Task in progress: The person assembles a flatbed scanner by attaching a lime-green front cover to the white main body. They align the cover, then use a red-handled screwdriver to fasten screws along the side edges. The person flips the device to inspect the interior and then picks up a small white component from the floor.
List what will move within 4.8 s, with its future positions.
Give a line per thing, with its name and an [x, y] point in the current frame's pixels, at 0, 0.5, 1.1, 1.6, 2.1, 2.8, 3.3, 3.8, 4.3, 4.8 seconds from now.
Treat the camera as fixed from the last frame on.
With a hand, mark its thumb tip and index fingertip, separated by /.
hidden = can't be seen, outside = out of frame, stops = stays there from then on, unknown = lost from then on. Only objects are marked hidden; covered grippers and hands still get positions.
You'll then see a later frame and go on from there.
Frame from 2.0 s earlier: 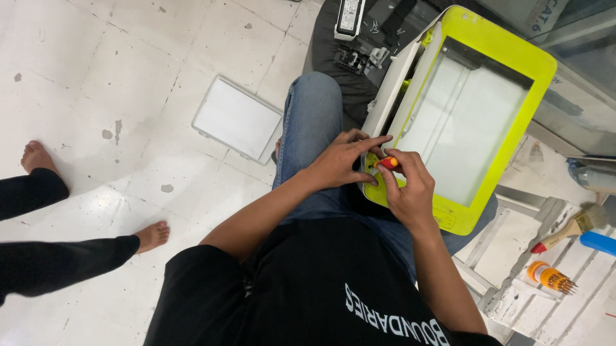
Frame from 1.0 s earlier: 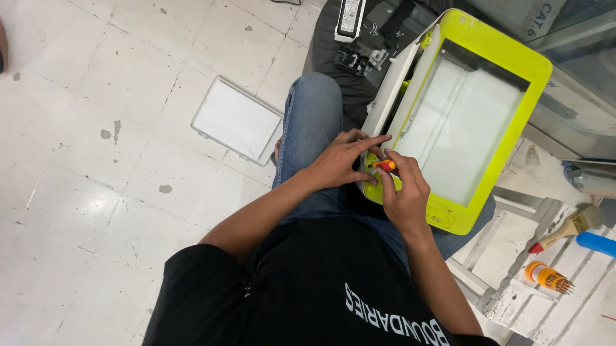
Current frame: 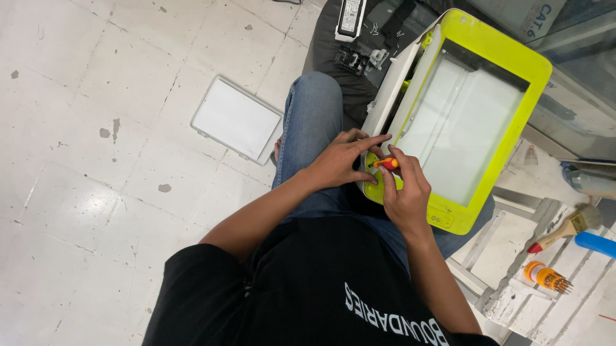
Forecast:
lime-green and white flatbed scanner: [457, 124] [456, 124] [457, 125] [458, 126] [457, 125] [456, 126] [457, 126] [462, 135] [464, 143] [464, 147]
left hand: [376, 185]/[385, 137] [375, 185]/[386, 138] [377, 186]/[386, 137] [376, 185]/[386, 137] [376, 186]/[386, 138] [376, 186]/[386, 137] [376, 185]/[386, 138] [370, 179]/[384, 140] [373, 181]/[375, 160] [373, 177]/[371, 166]
right hand: [383, 166]/[392, 146] [382, 166]/[391, 146] [391, 168]/[403, 145] [384, 169]/[394, 147] [385, 167]/[395, 146] [384, 167]/[394, 147] [381, 168]/[389, 147] [374, 174]/[376, 152] [382, 175]/[390, 152] [386, 177]/[399, 155]

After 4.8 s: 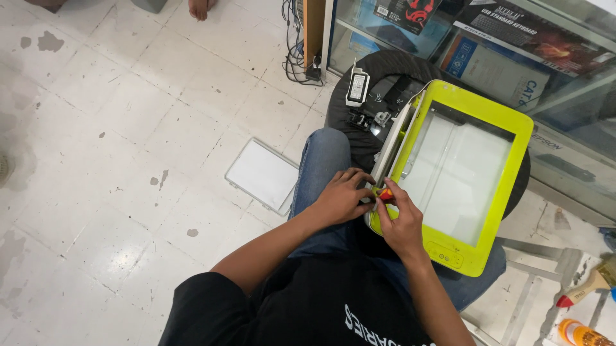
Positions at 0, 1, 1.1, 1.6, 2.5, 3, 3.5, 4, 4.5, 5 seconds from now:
lime-green and white flatbed scanner: [450, 179] [451, 168] [451, 166] [454, 164] [454, 162] [457, 166] [458, 169] [456, 166] [452, 165] [451, 165]
red and yellow screwdriver: [385, 195] [394, 165] [396, 168] [402, 173] [400, 174] [409, 172] [415, 169] [422, 170] [412, 179] [409, 178]
left hand: [373, 207]/[371, 198] [349, 129]/[345, 125] [357, 126]/[354, 122] [375, 105]/[375, 104] [380, 93]/[379, 92] [382, 99]/[379, 92] [384, 193]/[388, 185] [386, 194]/[385, 175] stops
right hand: [379, 200]/[387, 178] [375, 167]/[397, 158] [382, 167]/[399, 162] [392, 170]/[402, 166] [390, 169]/[401, 165] [389, 172]/[409, 161] [404, 168]/[408, 160] [423, 168]/[412, 160] [407, 178]/[403, 170] [402, 177]/[400, 168]

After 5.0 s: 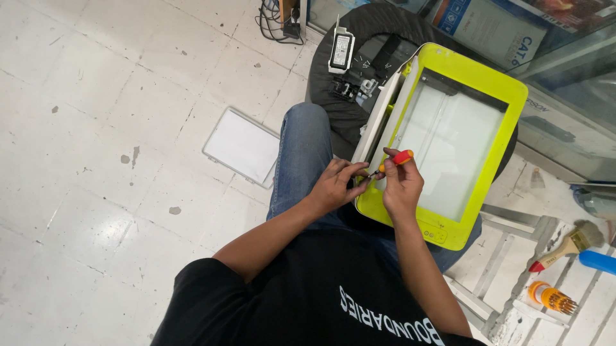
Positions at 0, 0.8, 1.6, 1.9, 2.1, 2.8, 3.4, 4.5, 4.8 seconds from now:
lime-green and white flatbed scanner: [440, 147] [435, 142] [429, 136] [429, 136] [429, 137] [433, 141] [437, 145] [439, 157] [438, 155]
red and yellow screwdriver: [396, 161] [382, 173] [374, 173] [371, 174] [370, 175] [372, 171] [373, 179] [370, 188] [371, 188]
left hand: [367, 177]/[367, 161] [361, 181]/[363, 161] [359, 181]/[359, 159] [359, 181]/[359, 158] [358, 182]/[359, 158] [360, 183]/[362, 160] [361, 182]/[369, 166] [366, 190]/[373, 162] [369, 189]/[374, 160]
right hand: [388, 160]/[386, 149] [373, 176]/[384, 159] [365, 176]/[374, 160] [362, 176]/[370, 161] [360, 177]/[369, 160] [367, 172]/[373, 162] [366, 181]/[376, 172] [368, 191]/[370, 180] [363, 189]/[369, 171]

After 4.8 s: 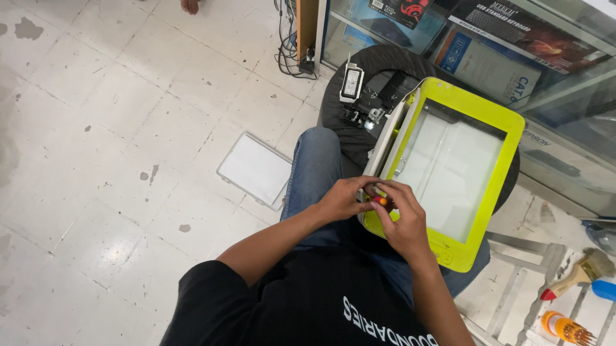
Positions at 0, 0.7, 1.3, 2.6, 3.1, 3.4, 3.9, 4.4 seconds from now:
lime-green and white flatbed scanner: [442, 175] [441, 176] [441, 179] [441, 175] [443, 169] [445, 164] [455, 155] [462, 153]
red and yellow screwdriver: [379, 201] [378, 199] [374, 201] [374, 202] [372, 201] [371, 203] [385, 188] [394, 184]
left hand: [378, 206]/[382, 178] [375, 206]/[384, 184] [373, 206]/[383, 181] [361, 197]/[363, 161] [347, 129]/[345, 113] [365, 99]/[365, 86] [371, 87]/[370, 82] [369, 87]/[366, 85]
right hand: [372, 201]/[377, 185] [374, 203]/[378, 194] [372, 205]/[372, 193] [368, 206]/[372, 195] [370, 207]/[373, 196] [375, 210]/[370, 198] [380, 198]/[376, 189] [385, 191]/[382, 180]

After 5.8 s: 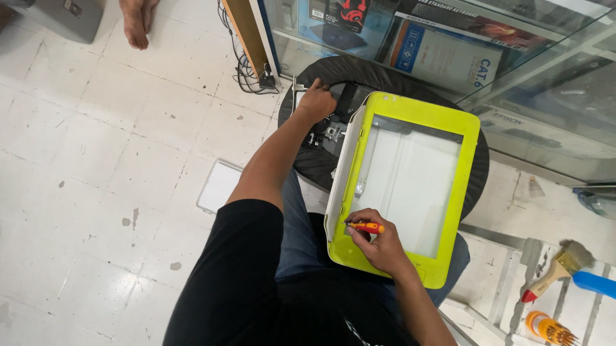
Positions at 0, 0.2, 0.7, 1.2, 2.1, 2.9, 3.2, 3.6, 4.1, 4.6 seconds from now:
lime-green and white flatbed scanner: [404, 190] [404, 191] [406, 197] [394, 223] [394, 224] [394, 227] [394, 226] [398, 204] [394, 193] [391, 186]
red and yellow screwdriver: [367, 227] [368, 227] [404, 199] [405, 224] [404, 223] [402, 225] [404, 223] [425, 203] [416, 163] [410, 139]
small silver screw: hidden hidden hidden [354, 213] [349, 219] [349, 221] [353, 213] [378, 187] [375, 146] [371, 125]
left hand: [326, 106]/[324, 109] [326, 109]/[326, 109] [345, 164]/[338, 159] [350, 212]/[348, 210] [349, 218]/[348, 208] [350, 222]/[349, 214] [348, 218]/[346, 203] [351, 208]/[343, 180] [348, 197]/[341, 173] [353, 201]/[349, 179]
right hand: [349, 229]/[354, 224] [350, 229]/[356, 224] [383, 197]/[394, 191] [379, 217]/[391, 208] [380, 223]/[420, 202] [386, 221]/[418, 206] [389, 221]/[421, 206] [418, 199]/[446, 192] [410, 161]/[433, 152] [405, 137]/[426, 129]

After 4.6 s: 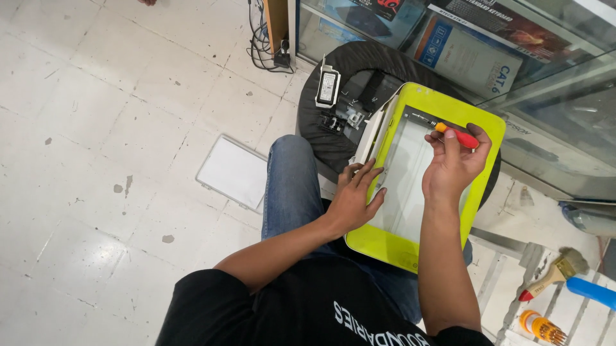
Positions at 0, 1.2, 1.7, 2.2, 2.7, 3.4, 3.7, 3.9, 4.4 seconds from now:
lime-green and white flatbed scanner: [424, 179] [419, 180] [418, 175] [416, 171] [415, 173] [418, 185] [418, 185] [419, 185] [421, 192]
red and yellow screwdriver: [453, 134] [432, 112] [414, 92] [407, 88] [399, 86] [402, 87] [404, 97] [403, 94] [411, 92]
left hand: [383, 189]/[381, 167] [378, 148]/[380, 132] [382, 130]/[389, 118] [381, 129]/[388, 117] [381, 129]/[386, 117] [391, 115]/[385, 90] [391, 114]/[387, 93] [392, 114]/[389, 97] [402, 103]/[397, 93]
right hand: [449, 130]/[472, 125] [427, 109]/[450, 102] [403, 95]/[425, 77] [394, 95]/[414, 72] [392, 89]/[400, 74] [404, 80]/[411, 74] [402, 98]/[403, 89] [398, 94]/[405, 86] [413, 92]/[418, 81]

